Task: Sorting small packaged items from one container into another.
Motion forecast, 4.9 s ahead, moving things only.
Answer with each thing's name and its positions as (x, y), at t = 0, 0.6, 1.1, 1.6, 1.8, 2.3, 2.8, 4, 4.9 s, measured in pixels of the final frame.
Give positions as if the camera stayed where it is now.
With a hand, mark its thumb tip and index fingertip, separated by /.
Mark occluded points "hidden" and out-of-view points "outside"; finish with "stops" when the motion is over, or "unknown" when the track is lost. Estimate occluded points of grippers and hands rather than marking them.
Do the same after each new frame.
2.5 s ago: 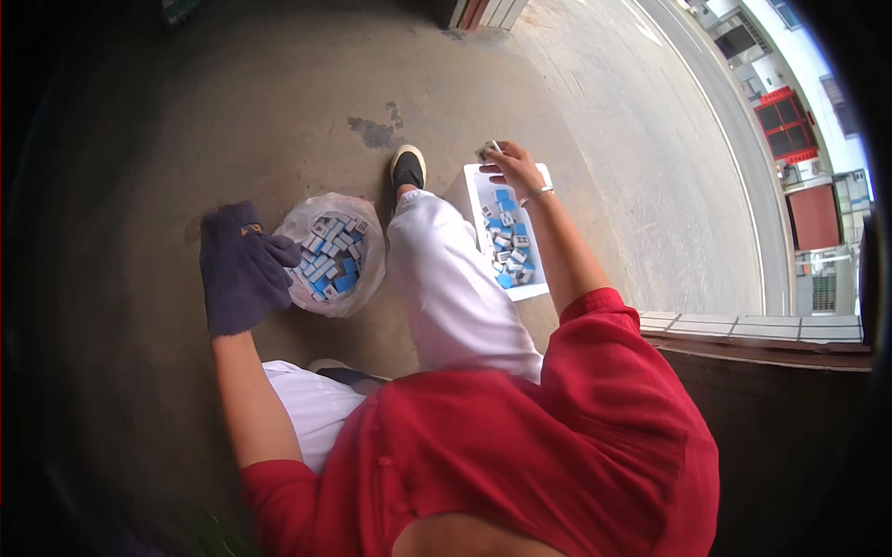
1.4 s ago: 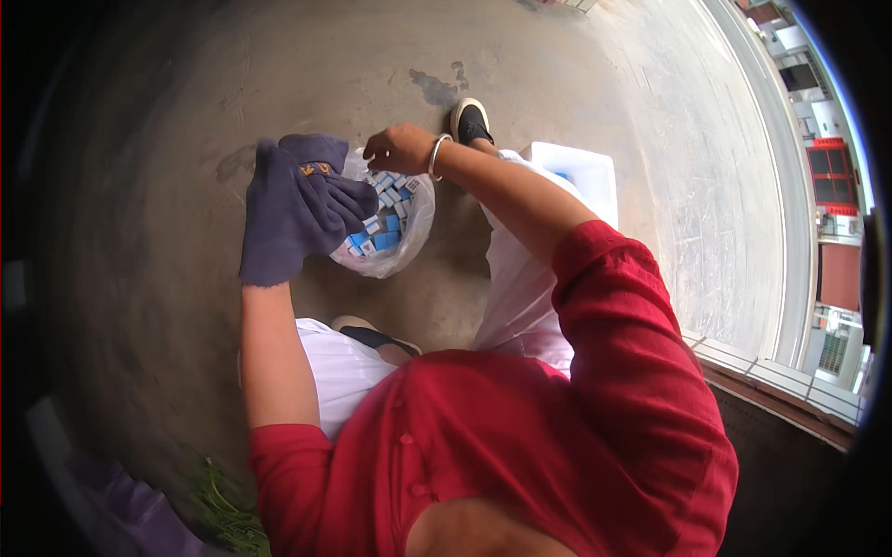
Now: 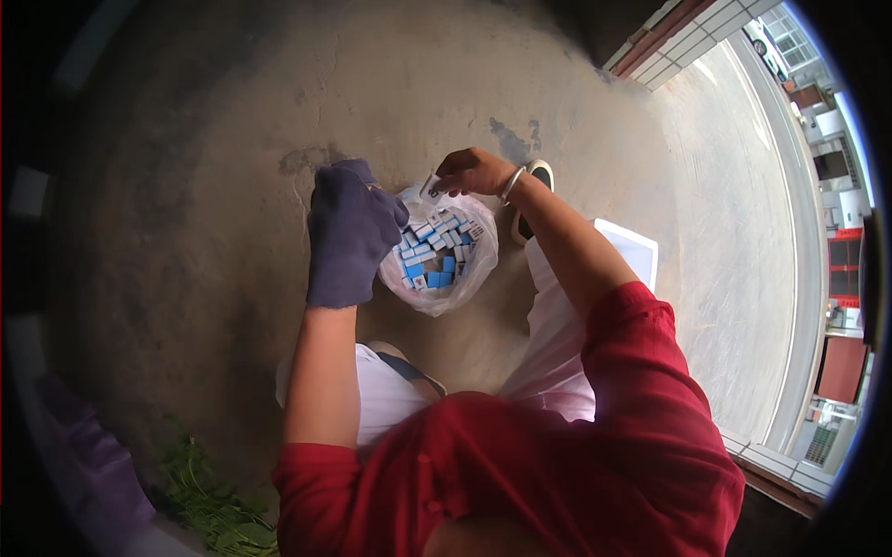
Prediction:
dark purple cloth: (350, 227) (378, 217) (359, 219) (372, 211) (368, 208) (390, 201) (387, 194) (376, 222) (376, 222)
blue and white mahjong tile: (431, 185) (386, 185) (365, 179) (369, 177) (369, 175) (367, 171) (359, 176) hidden hidden
left hand: (392, 192)/(383, 191) (364, 158)/(397, 149) (330, 153)/(379, 160) (417, 181)/(395, 153) (435, 181)/(410, 142) (321, 157)/(367, 145) (322, 155)/(373, 145) (430, 196)/(419, 163) (439, 200)/(424, 171)
right hand: (440, 191)/(440, 185) (441, 187)/(427, 165) (415, 226)/(406, 201) (422, 165)/(408, 158) (412, 186)/(395, 174) (430, 166)/(416, 153) (466, 139)/(443, 122) (398, 221)/(401, 184) (406, 214)/(413, 195)

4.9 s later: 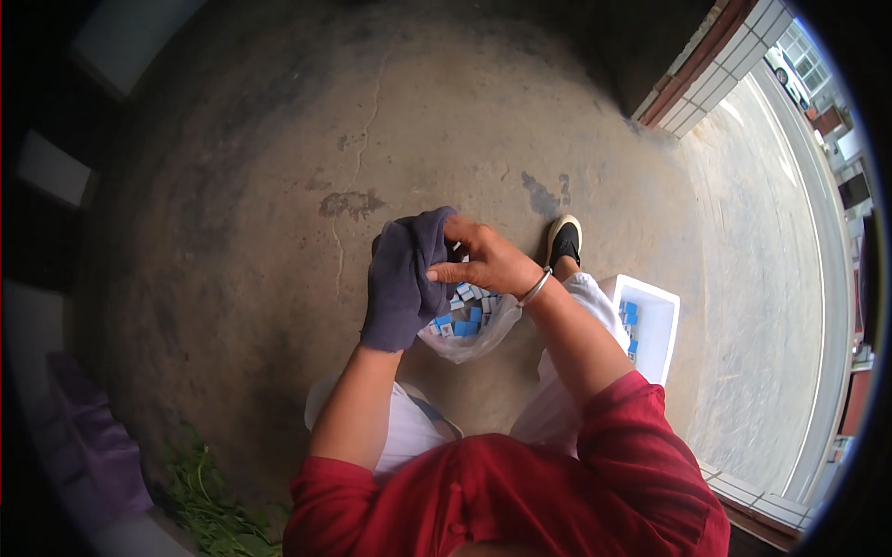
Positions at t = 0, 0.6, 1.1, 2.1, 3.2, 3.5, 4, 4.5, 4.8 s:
left hand: (462, 257)/(449, 230) (452, 251)/(444, 222) (432, 248)/(432, 221) (458, 246)/(448, 219) (459, 258)/(445, 230) (465, 267)/(453, 233) (463, 273)/(450, 245) (463, 268)/(450, 237) (422, 245)/(425, 237)
right hand: (430, 269)/(439, 252) (438, 235)/(424, 227) (446, 240)/(431, 230) (452, 242)/(436, 229) (430, 258)/(421, 252) (431, 261)/(426, 252) (429, 281)/(428, 267) (437, 255)/(429, 257) (422, 272)/(421, 265)

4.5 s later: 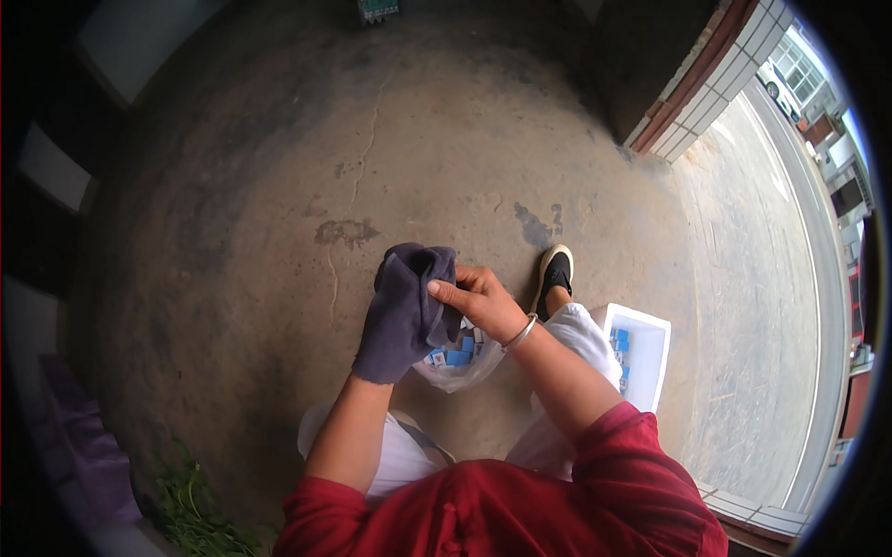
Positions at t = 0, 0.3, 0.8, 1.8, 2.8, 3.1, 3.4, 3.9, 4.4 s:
left hand: (455, 303)/(442, 271) (415, 279)/(418, 271) (435, 292)/(427, 270) (443, 293)/(435, 264) (405, 265)/(428, 259) (388, 260)/(417, 258) (422, 276)/(427, 258) (430, 289)/(430, 262) (400, 271)/(415, 262)
right hand: (429, 290)/(422, 291) (414, 306)/(414, 298) (415, 304)/(414, 290) (414, 299)/(408, 288) (438, 277)/(426, 271) (420, 297)/(419, 282) (433, 275)/(421, 268) (419, 301)/(413, 276) (415, 306)/(409, 283)

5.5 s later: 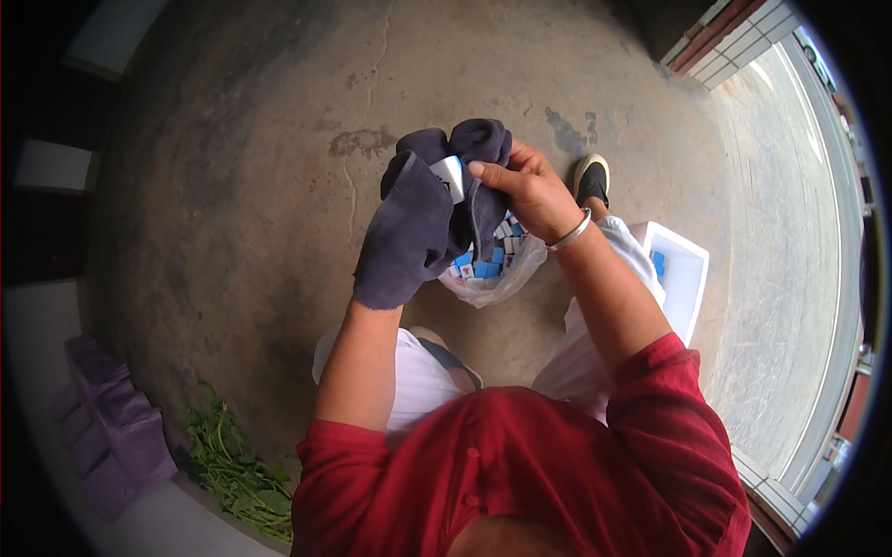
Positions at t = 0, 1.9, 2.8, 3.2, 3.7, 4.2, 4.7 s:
dark purple cloth: (421, 214) (406, 226) (412, 224) (413, 227) (428, 223) (413, 226) (418, 224)
blue and white mahjong tile: (449, 178) (419, 196) (455, 202) (456, 185) (480, 179) (472, 175) (483, 177)
left hand: (457, 199)/(452, 167) (382, 158)/(433, 156) (406, 162)/(466, 186) (419, 160)/(463, 197) (457, 178)/(473, 198) (404, 157)/(451, 174) (409, 166)/(450, 164)
right hand: (476, 162)/(463, 145) (453, 205)/(469, 174) (462, 175)/(442, 203) (472, 155)/(451, 198) (484, 158)/(463, 201) (490, 158)/(437, 170) (481, 163)/(460, 163)

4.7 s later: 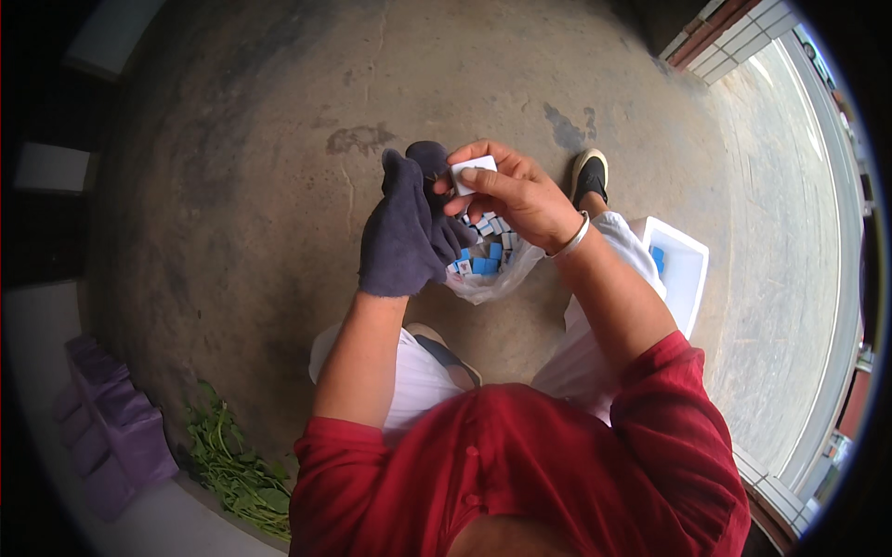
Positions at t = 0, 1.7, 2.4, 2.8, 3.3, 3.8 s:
dark purple cloth: (408, 223) (388, 220) (370, 238) (373, 236) (371, 223) (407, 208)
blue and white mahjong tile: hidden hidden hidden hidden (458, 171) (440, 175)
left hand: (398, 164)/(440, 161) (375, 168)/(414, 178) (346, 185)/(405, 179) (346, 174)/(406, 171) (382, 177)/(387, 168) (444, 182)/(435, 154)
right hand: (471, 159)/(450, 160) (489, 237)/(483, 224) (464, 217)/(470, 199) (460, 220)/(472, 203) (469, 152)/(462, 169) (468, 157)/(461, 165)

